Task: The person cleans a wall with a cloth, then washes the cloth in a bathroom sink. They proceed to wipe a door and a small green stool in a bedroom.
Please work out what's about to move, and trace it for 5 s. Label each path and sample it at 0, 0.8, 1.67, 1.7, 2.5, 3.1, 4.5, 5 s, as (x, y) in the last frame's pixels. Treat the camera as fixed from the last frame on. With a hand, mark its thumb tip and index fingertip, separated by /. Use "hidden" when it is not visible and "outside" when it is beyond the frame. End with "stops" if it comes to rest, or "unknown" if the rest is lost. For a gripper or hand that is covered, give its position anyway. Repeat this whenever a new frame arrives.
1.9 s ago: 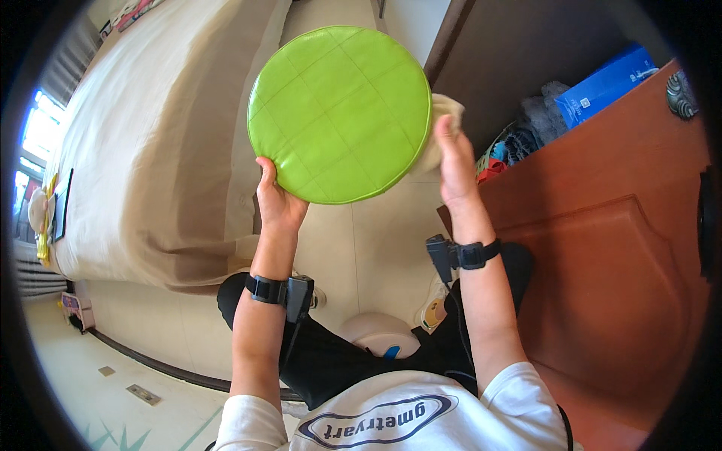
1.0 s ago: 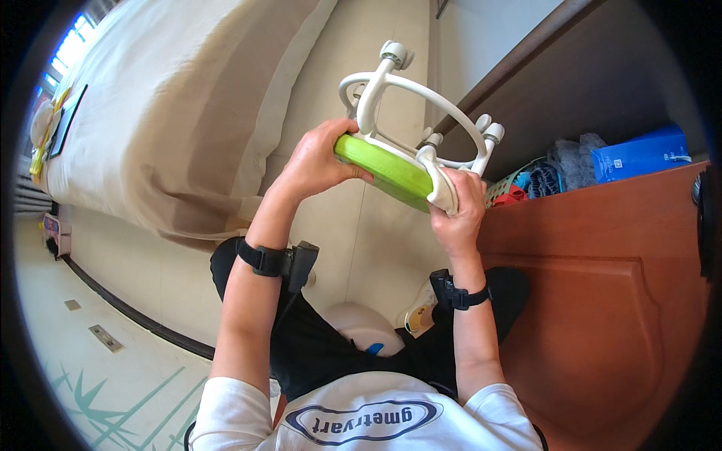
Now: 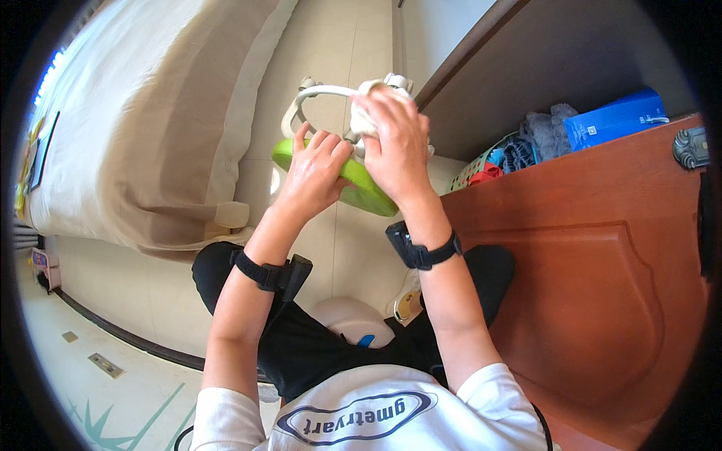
green round stool with white legs and casters: (352, 152) (351, 150) (362, 110) (364, 111) (364, 123) (361, 161) (354, 150) (338, 143)
off-white cleaning cloth: (372, 110) (387, 102) (459, 58) (449, 62) (457, 97) (378, 128) (484, 139) (421, 176)
left hand: (345, 178)/(348, 150) (342, 170)/(337, 141) (312, 128)/(290, 117) (312, 128)/(291, 116) (298, 137)/(288, 123) (359, 151)/(350, 143) (261, 109)/(281, 127) (242, 112)/(264, 127)
right hand: (369, 126)/(358, 97) (399, 122)/(388, 81) (448, 78)/(450, 47) (442, 84)/(440, 51) (442, 103)/(449, 79) (390, 135)/(384, 114) (495, 135)/(486, 120) (434, 195)/(423, 166)

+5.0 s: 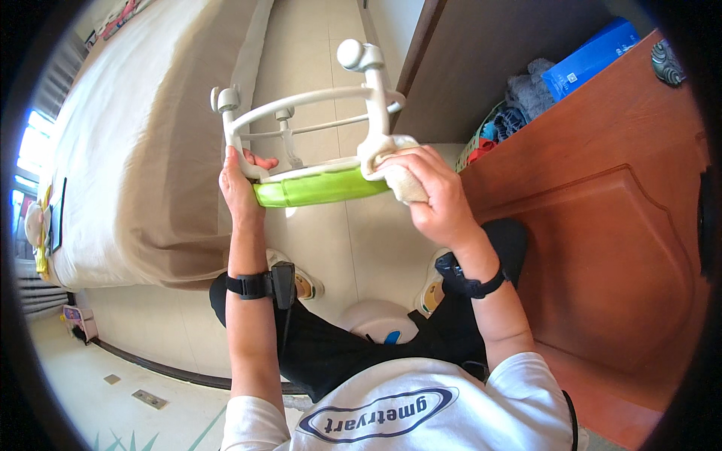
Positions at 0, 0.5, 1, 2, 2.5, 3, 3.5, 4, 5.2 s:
green round stool with white legs and casters: (319, 154) (342, 173) (360, 183) (361, 160) (326, 156) (327, 147) (344, 171) (345, 175) (330, 176)
off-white cleaning cloth: (395, 167) (426, 126) (360, 150) (305, 139) (392, 109) (449, 139) (419, 120) (367, 118) (383, 137)
left hand: (226, 148)/(249, 156) (240, 144)/(264, 158) (360, 165)/(357, 171) (273, 148)/(295, 153) (251, 145)/(272, 161) (232, 146)/(253, 161) (259, 147)/(276, 166) (273, 147)/(264, 150) (278, 162)/(293, 181)
right hand: (414, 183)/(392, 157) (426, 135)/(416, 105) (372, 155)/(371, 140) (336, 176)/(302, 155) (395, 144)/(380, 103) (454, 131)/(446, 118) (409, 121)/(406, 108) (371, 128)/(372, 109) (394, 152)/(392, 119)

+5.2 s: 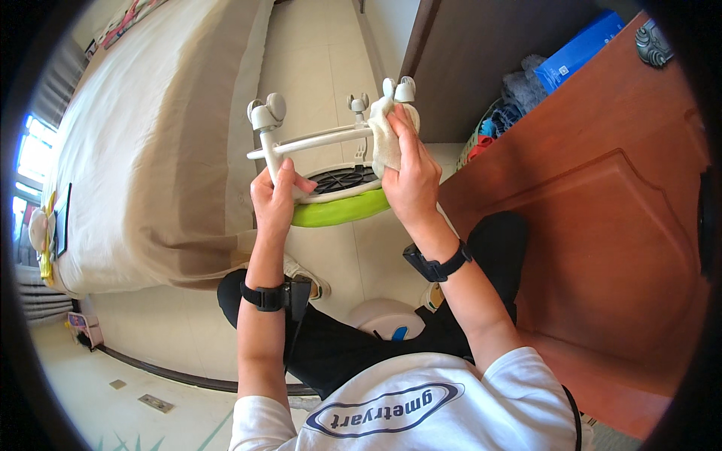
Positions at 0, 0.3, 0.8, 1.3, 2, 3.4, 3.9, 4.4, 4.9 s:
green round stool with white legs and casters: (336, 173) (342, 176) (343, 161) (323, 166) (338, 159) (338, 181) (341, 174) (327, 176) (336, 167)
off-white cleaning cloth: (386, 133) (408, 155) (420, 111) (397, 148) (400, 161) (397, 137) (359, 196) (403, 167) (405, 146)
left hand: (287, 160)/(301, 179) (293, 165)/(305, 182) (277, 155)/(295, 177) (246, 160)/(264, 178) (263, 145)/(281, 151) (292, 158)/(321, 176) (309, 171)/(337, 189) (295, 169)/(326, 187) (255, 160)/(292, 174)
right hand: (397, 148)/(394, 115) (423, 168)/(416, 138) (426, 119)/(427, 91) (413, 168)/(388, 150) (385, 166)/(378, 156) (406, 151)/(399, 111) (371, 209)/(344, 179) (433, 184)/(407, 165) (406, 146)/(411, 130)

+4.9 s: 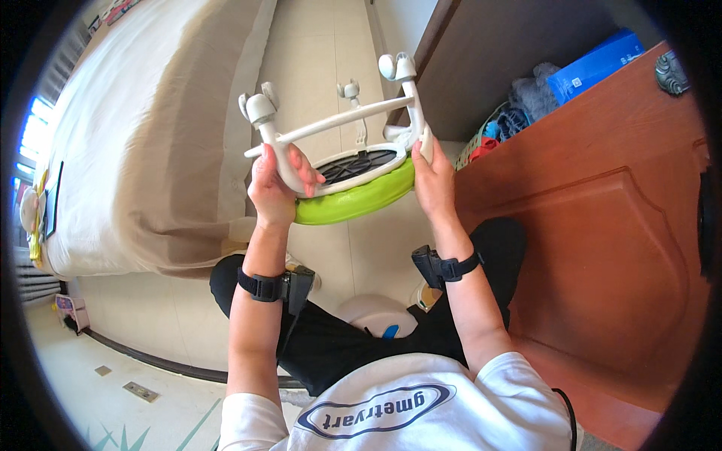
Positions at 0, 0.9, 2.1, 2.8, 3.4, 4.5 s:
green round stool with white legs and casters: (344, 158) (348, 165) (333, 167) (346, 172) (355, 167) (341, 143)
off-white cleaning cloth: (415, 142) (420, 160) (441, 156) (409, 148) (390, 148) (408, 135)
left hand: (259, 144)/(297, 161) (277, 157)/(314, 176) (261, 145)/(297, 169) (272, 134)/(289, 159) (356, 199)/(352, 175) (330, 173)/(319, 154)
right hand: (416, 142)/(421, 126) (413, 168)/(431, 156) (444, 135)/(444, 121) (405, 148)/(402, 138) (371, 153)/(387, 144) (408, 142)/(405, 122)

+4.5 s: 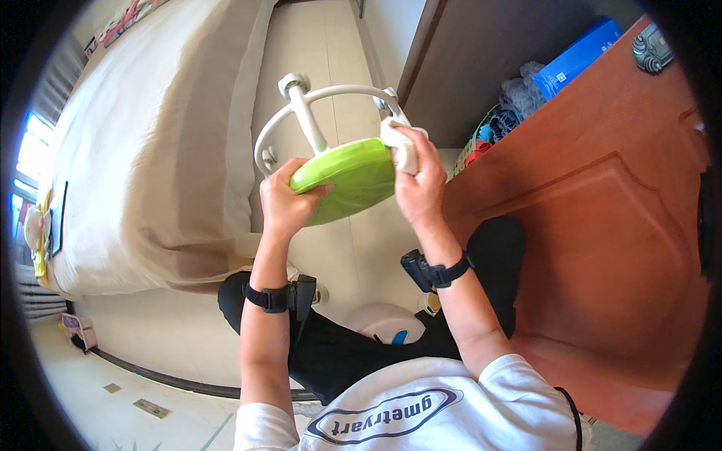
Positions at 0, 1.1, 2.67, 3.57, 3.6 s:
green round stool with white legs and casters: (338, 156) (325, 142) (312, 124) (314, 110) (314, 111)
off-white cleaning cloth: (400, 143) (389, 102) (406, 153) (436, 144) (440, 133)
left hand: (330, 185)/(319, 168) (322, 170)/(309, 155) (245, 157)/(257, 140) (250, 153)/(272, 135) (251, 154)/(272, 136)
right hand: (401, 150)/(397, 131) (351, 135)/(352, 114) (404, 149)/(411, 140) (451, 129)/(446, 118) (450, 116)/(445, 105)

